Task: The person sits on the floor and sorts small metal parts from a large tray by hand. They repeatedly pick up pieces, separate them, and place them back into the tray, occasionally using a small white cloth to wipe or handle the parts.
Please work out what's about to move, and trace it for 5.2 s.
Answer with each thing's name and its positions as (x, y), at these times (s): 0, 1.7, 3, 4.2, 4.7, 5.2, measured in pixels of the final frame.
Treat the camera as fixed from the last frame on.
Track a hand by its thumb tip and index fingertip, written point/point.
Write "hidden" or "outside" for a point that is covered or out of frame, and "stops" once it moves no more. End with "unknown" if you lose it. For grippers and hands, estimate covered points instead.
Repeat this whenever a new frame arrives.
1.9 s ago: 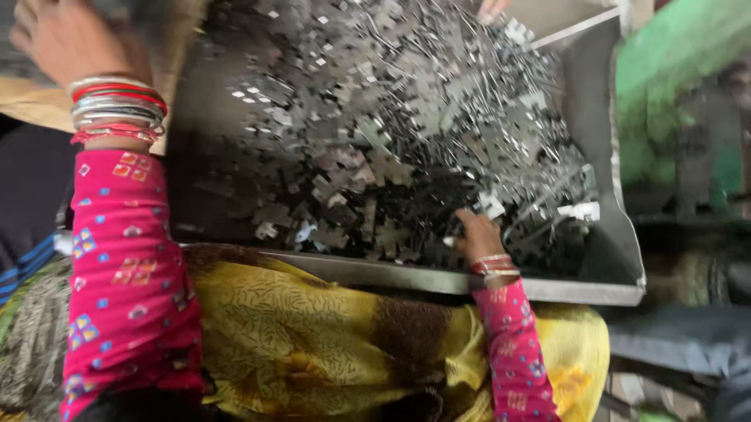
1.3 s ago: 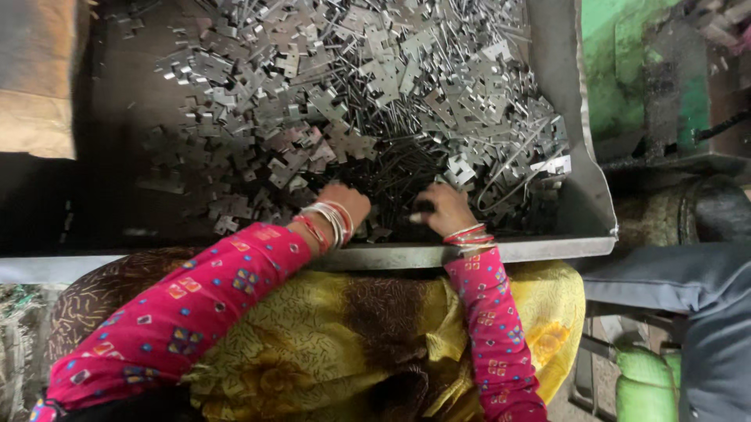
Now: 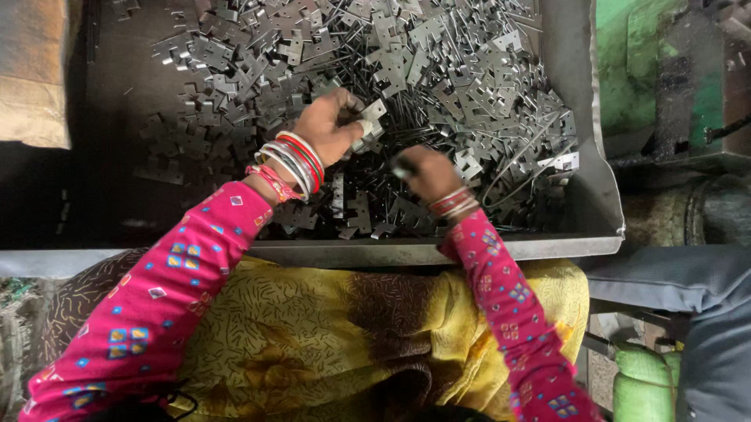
small stack of steel hinge leaves: hidden hidden (406, 159) (353, 46) hidden hidden
small stack of steel hinge leaves: hidden hidden hidden hidden (436, 164) (452, 162)
right hand: (401, 170)/(402, 158) (437, 158)/(444, 150) (373, 153)/(378, 141) (398, 209)/(407, 193) (434, 164)/(438, 158) (450, 160)/(457, 159)

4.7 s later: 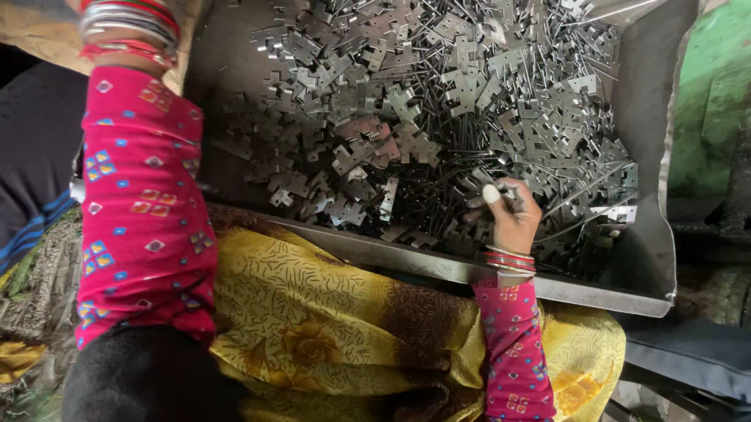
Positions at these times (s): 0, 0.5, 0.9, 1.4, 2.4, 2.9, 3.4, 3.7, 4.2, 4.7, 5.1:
small stack of steel hinge leaves: (490, 191) (508, 192) (517, 203) (456, 208) (443, 162) hidden hidden hidden hidden hidden hidden
small stack of steel hinge leaves: hidden hidden hidden hidden hidden hidden hidden (494, 199) (476, 206) (458, 213) (530, 210)
right hand: (489, 190)/(495, 186) (506, 189)/(514, 190) (528, 193)/(520, 179) (446, 205)/(452, 199) (460, 188)/(450, 179) (452, 222)/(470, 222) (451, 216)/(463, 213) (515, 204)/(505, 195) (462, 205)/(470, 200) (451, 213)/(456, 207) (552, 197)/(538, 196)

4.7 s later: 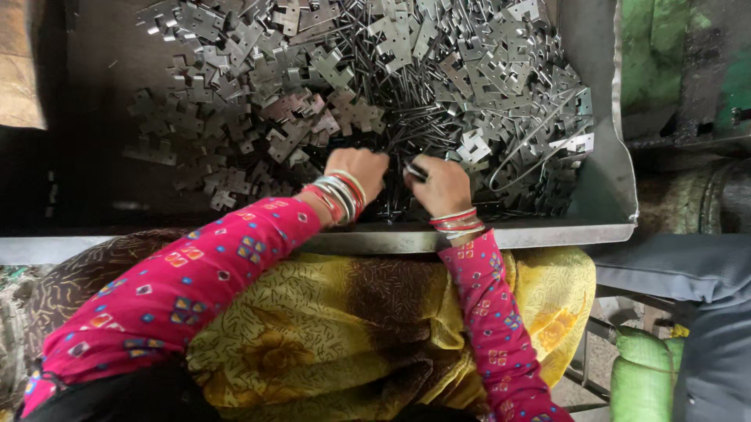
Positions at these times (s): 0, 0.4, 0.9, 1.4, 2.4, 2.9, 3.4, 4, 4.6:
shiny steel hinge leaf: (473, 145) (473, 145) (473, 145) (473, 145) (475, 127) (476, 117) (509, 120) (485, 117) (465, 114)
notched steel hinge leaf: hidden (411, 123) (410, 143) (410, 144) hidden hidden hidden hidden hidden
small stack of steel hinge leaves: (417, 172) (486, 156) (459, 164) (414, 159) hidden hidden hidden hidden hidden
left hand: (380, 181)/(374, 172) (398, 119)/(400, 114) (404, 154)/(404, 127) (406, 154)/(386, 137) unknown
right hand: (409, 174)/(413, 166) (506, 139)/(492, 140) (451, 153)/(441, 144) (429, 141)/(404, 135) (470, 135)/(477, 129) (486, 138)/(498, 122) (516, 143)/(528, 127) (387, 103)/(395, 87) (483, 84)/(471, 89)

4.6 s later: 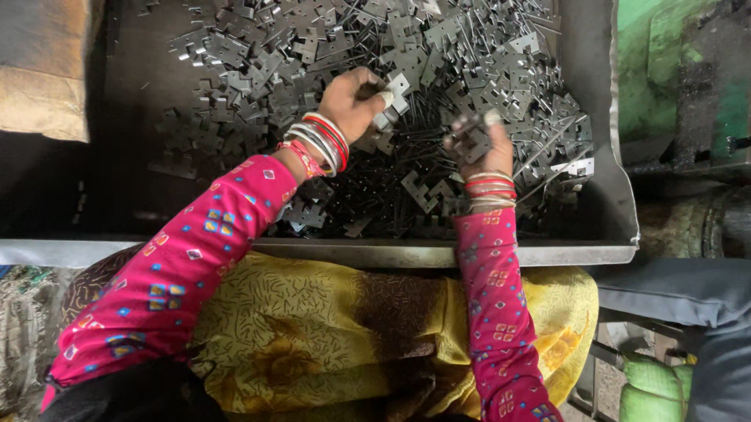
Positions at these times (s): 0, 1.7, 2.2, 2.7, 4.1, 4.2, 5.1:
small stack of steel hinge leaves: hidden hidden (447, 155) (463, 169) (373, 80) (335, 41) hidden
right hand: (486, 111)/(475, 114) (426, 168)/(442, 157) (430, 159)/(439, 158) (466, 146)/(462, 146) (419, 207)/(438, 193) (421, 216)/(439, 199) (412, 208)/(424, 201)

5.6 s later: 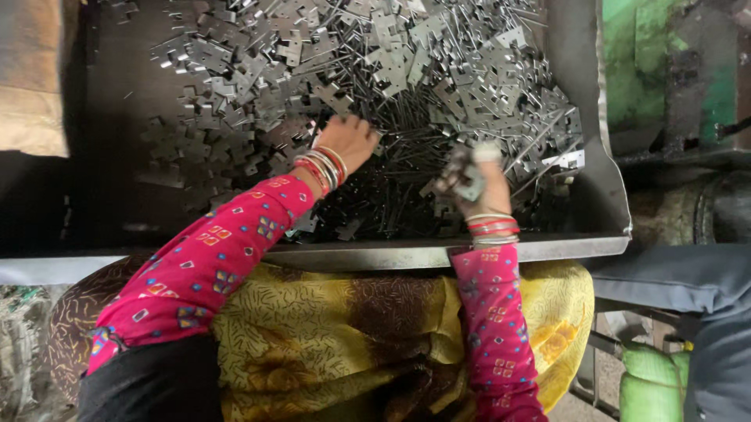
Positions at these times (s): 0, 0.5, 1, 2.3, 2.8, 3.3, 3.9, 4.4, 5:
small stack of steel hinge leaves: hidden hidden hidden (442, 165) (446, 166) (439, 163) (432, 160) (436, 153) (442, 143)
left hand: (370, 143)/(372, 134) (365, 142)/(372, 136) (377, 67)/(391, 87) unknown
right hand: (488, 152)/(459, 154) (400, 193)/(411, 183) (469, 160)/(457, 153) (438, 163)/(442, 155) (427, 168)/(430, 170) (421, 197)/(428, 179) (420, 161)/(428, 154) (412, 175)/(414, 156) (432, 155)/(430, 149)

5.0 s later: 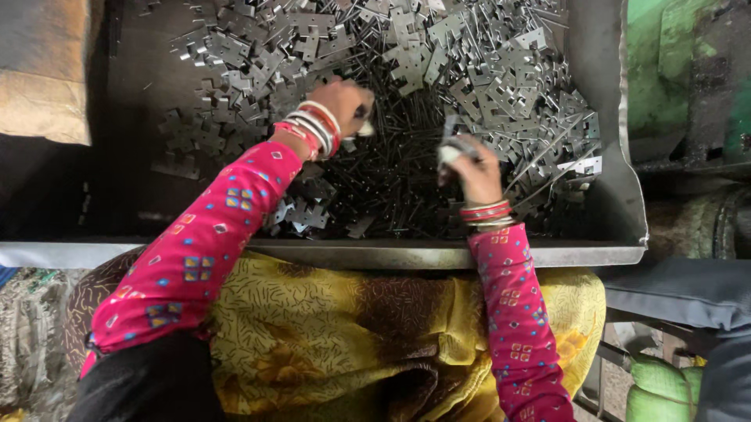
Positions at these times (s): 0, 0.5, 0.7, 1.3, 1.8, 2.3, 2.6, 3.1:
small stack of steel hinge leaves: (458, 143) (452, 172) (422, 159) (391, 114) hidden hidden hidden hidden
small stack of steel hinge leaves: hidden hidden hidden hidden hidden (494, 154) (477, 156) (486, 148)
left hand: (366, 128)/(365, 108) (402, 120)/(399, 108) (419, 170)/(411, 140) (378, 113)/(387, 100) unknown
right hand: (447, 155)/(445, 149) (454, 152)/(440, 150) (433, 142)/(412, 144) (475, 163)/(501, 151) (477, 168)/(504, 152) (482, 159)/(492, 144) (464, 158)/(468, 146) (492, 140)/(485, 132)

